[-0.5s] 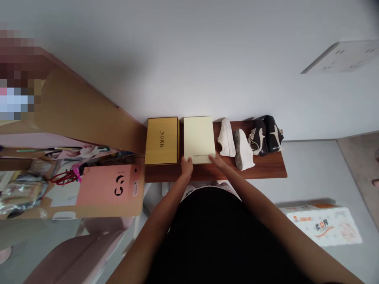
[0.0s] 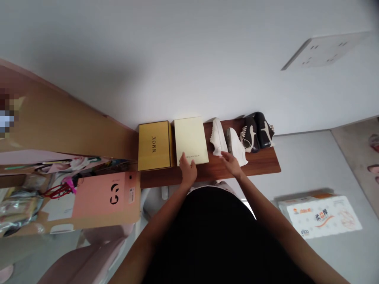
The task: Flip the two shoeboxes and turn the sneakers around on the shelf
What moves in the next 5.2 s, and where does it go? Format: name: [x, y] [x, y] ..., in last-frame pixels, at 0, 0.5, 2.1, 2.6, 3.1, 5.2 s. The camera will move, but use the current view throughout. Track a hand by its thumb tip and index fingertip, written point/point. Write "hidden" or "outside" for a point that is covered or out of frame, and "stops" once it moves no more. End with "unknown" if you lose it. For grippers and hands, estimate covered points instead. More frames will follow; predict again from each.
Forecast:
white sneaker: [236, 147] [234, 148] [231, 137] stops
left hand: [193, 161]/[185, 154] [225, 156]/[219, 151] [251, 151]/[248, 147] [258, 151]/[257, 146] [259, 146]/[259, 144] unknown
right hand: [220, 158]/[222, 153] [236, 168]/[238, 163] [264, 144]/[269, 140] [268, 149]/[270, 146] [267, 146]/[266, 144] [198, 156]/[200, 156]

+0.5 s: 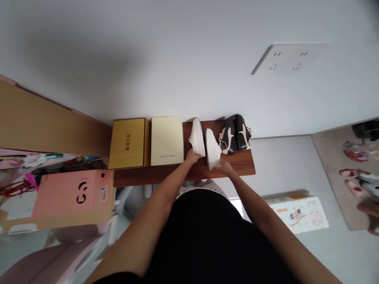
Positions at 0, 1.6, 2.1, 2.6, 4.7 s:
white sneaker: [213, 149] [210, 138] stops
left hand: [202, 157]/[198, 152] [228, 154]/[225, 149] [234, 153]/[234, 149] [236, 149]/[236, 146] unknown
right hand: [213, 169]/[216, 164] [241, 147]/[246, 143] [245, 152]/[247, 149] [244, 149]/[243, 146] [173, 156]/[176, 156]

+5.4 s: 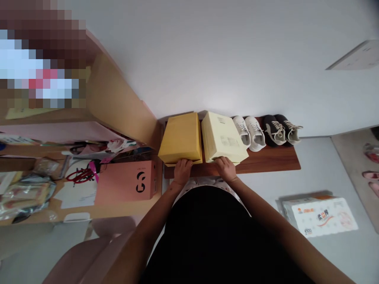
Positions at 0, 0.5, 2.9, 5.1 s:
white sneaker: [255, 133] [255, 133] [259, 141] [261, 142]
left hand: [190, 165]/[191, 164] [187, 166]/[192, 163] [243, 145]/[240, 142] [269, 147]/[266, 145]
right hand: [215, 163]/[214, 163] [216, 163]/[212, 163] [265, 149]/[259, 152] unknown

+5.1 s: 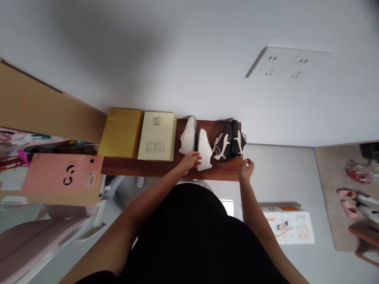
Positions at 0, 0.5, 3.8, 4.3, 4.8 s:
yellow shoebox: [121, 133] [121, 133] [101, 138] [107, 137] [108, 135]
left hand: [198, 158]/[200, 155] [132, 165]/[135, 162] [88, 150]/[101, 148] unknown

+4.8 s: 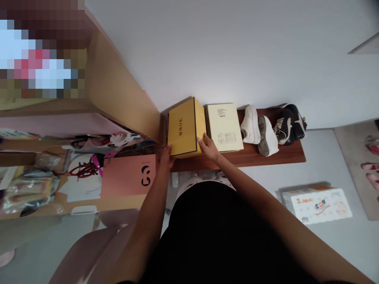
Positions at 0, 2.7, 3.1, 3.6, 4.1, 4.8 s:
cream shoebox: [224, 127] [227, 127] [224, 127] [231, 126] [234, 126] [229, 131]
left hand: [170, 145]/[172, 144] [213, 140]/[212, 140] [214, 141]/[213, 141] [221, 139]/[222, 138] unknown
right hand: [198, 140]/[204, 132] [241, 136]/[232, 138] [233, 136]/[234, 132] [237, 137]/[233, 129] [245, 136]/[242, 129] [242, 141]/[236, 137]

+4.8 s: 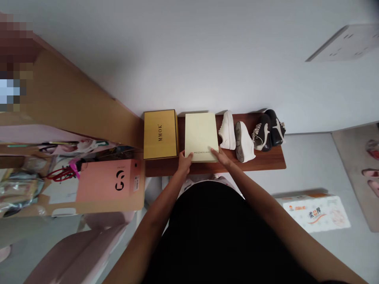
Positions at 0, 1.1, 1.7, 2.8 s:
left hand: [192, 153]/[187, 151] [191, 150]/[183, 144] [233, 149]/[226, 143] [230, 142]/[230, 141]
right hand: [211, 148]/[211, 143] [211, 144]/[215, 140] [243, 160]/[246, 156] unknown

